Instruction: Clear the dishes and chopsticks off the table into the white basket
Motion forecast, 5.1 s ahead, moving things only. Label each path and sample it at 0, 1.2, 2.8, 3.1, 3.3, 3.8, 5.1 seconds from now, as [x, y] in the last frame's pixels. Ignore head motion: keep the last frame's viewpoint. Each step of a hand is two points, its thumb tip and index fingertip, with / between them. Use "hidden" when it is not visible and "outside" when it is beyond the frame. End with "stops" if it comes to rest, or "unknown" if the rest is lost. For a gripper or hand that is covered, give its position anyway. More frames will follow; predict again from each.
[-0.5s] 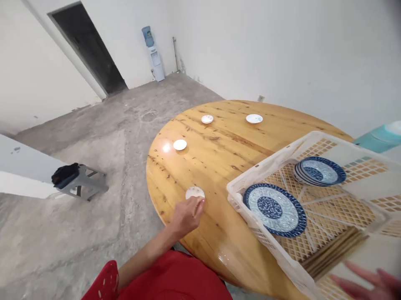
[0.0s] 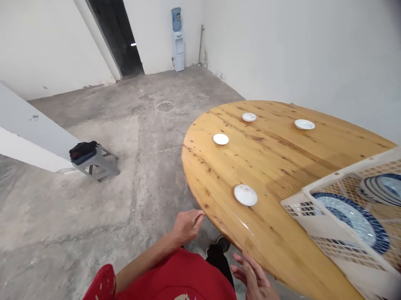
small white saucer: [305, 124] [305, 124] [305, 124] [305, 124] [305, 124] [305, 124] [316, 124]
left hand: [201, 217]/[206, 218] [148, 150]/[150, 155] [184, 95]/[183, 101] [202, 87]/[201, 92] [212, 84]/[211, 89] [230, 88]/[227, 92] [315, 121]/[315, 124]
right hand: [235, 255]/[236, 250] [171, 146]/[169, 149] [199, 92]/[198, 94] [207, 90]/[206, 93] [209, 87]/[209, 92] [227, 89]/[225, 95] [230, 101]/[225, 107]

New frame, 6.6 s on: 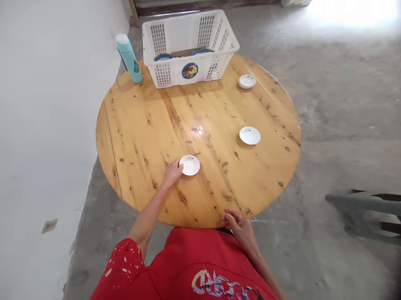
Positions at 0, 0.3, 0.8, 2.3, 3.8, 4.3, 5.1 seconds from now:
small white saucer: [189, 165] [196, 165] [244, 134] [249, 138] [257, 96] [255, 97] [276, 97]
left hand: [181, 164]/[181, 167] [189, 165]/[190, 168] [238, 138]/[237, 141] [246, 138]/[239, 142] [262, 97]/[256, 102] [260, 97]/[252, 105] [278, 97]/[270, 104]
right hand: [226, 213]/[224, 212] [236, 213]/[231, 211] [315, 217]/[298, 214] [303, 128]/[292, 134] [261, 89]/[259, 95] [259, 92]/[259, 96] [282, 90]/[275, 97]

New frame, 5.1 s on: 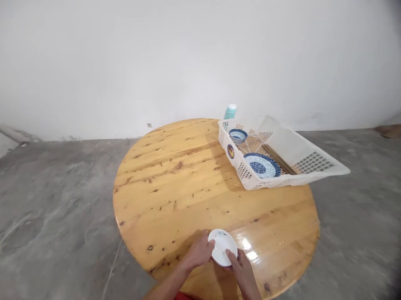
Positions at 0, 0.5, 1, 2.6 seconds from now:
small white saucer: [222, 247] [251, 266] [333, 268] [255, 134]
left hand: [215, 239]/[213, 237] [243, 257]/[237, 256] unknown
right hand: [226, 247]/[226, 250] [260, 266]/[250, 260] [341, 270]/[316, 261] [256, 138]/[258, 135]

